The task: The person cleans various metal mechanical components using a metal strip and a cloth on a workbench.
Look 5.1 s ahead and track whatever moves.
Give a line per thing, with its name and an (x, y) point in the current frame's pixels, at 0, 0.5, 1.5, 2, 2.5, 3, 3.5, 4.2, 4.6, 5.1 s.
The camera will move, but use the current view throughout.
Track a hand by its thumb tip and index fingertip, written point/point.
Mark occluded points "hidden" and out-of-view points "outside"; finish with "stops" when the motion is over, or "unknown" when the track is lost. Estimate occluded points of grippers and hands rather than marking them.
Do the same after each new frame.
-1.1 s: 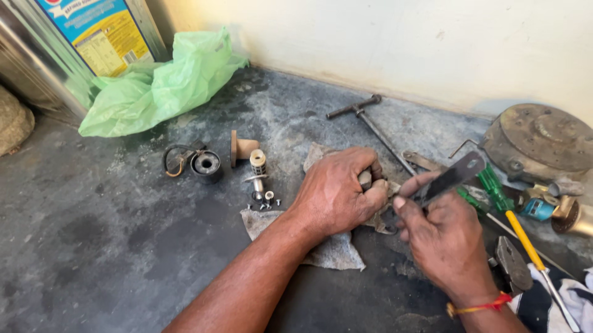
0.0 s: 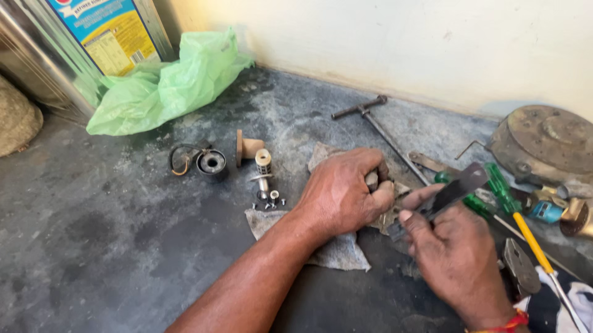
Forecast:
flat metal strip: (441, 199) (440, 200) (476, 198) (443, 194) (447, 193) (463, 206) (465, 208) (463, 192) (468, 189) (468, 191)
right hand: (407, 213)/(408, 209) (402, 210)/(403, 206) (427, 205)/(431, 197) (409, 206)/(410, 202) (410, 203)/(410, 200) (410, 211)/(408, 206) (414, 211)/(413, 205) (416, 200)/(414, 208) (424, 194)/(424, 195) (425, 197)/(421, 213)

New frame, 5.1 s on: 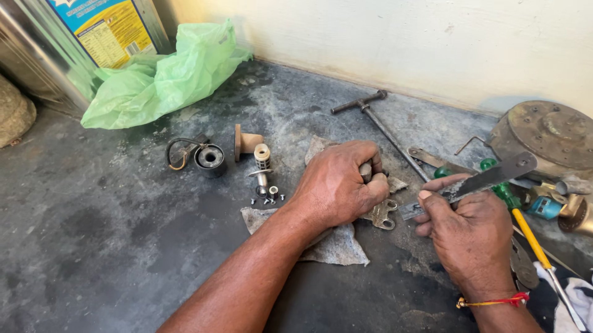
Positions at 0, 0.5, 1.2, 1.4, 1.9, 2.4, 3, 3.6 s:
flat metal strip: (468, 186) (460, 185) (448, 186) (467, 185) (459, 182) (442, 183) (487, 188) (479, 185)
grey cast metal housing: (374, 190) (373, 191) (375, 192) (377, 189) (375, 192) (375, 192) (380, 194) (368, 173)
left hand: (379, 182)/(371, 175) (380, 184)/(371, 174) (381, 182)/(372, 173) (381, 182)/(371, 174) (382, 184)/(373, 174) (382, 182)/(373, 173) (398, 191)/(396, 166) (374, 144)/(367, 124)
right hand: (425, 192)/(421, 209) (419, 193)/(417, 196) (409, 194)/(408, 196) (426, 189)/(422, 193) (411, 186)/(413, 189) (403, 195)/(402, 201) (442, 183)/(441, 178) (433, 191)/(438, 175)

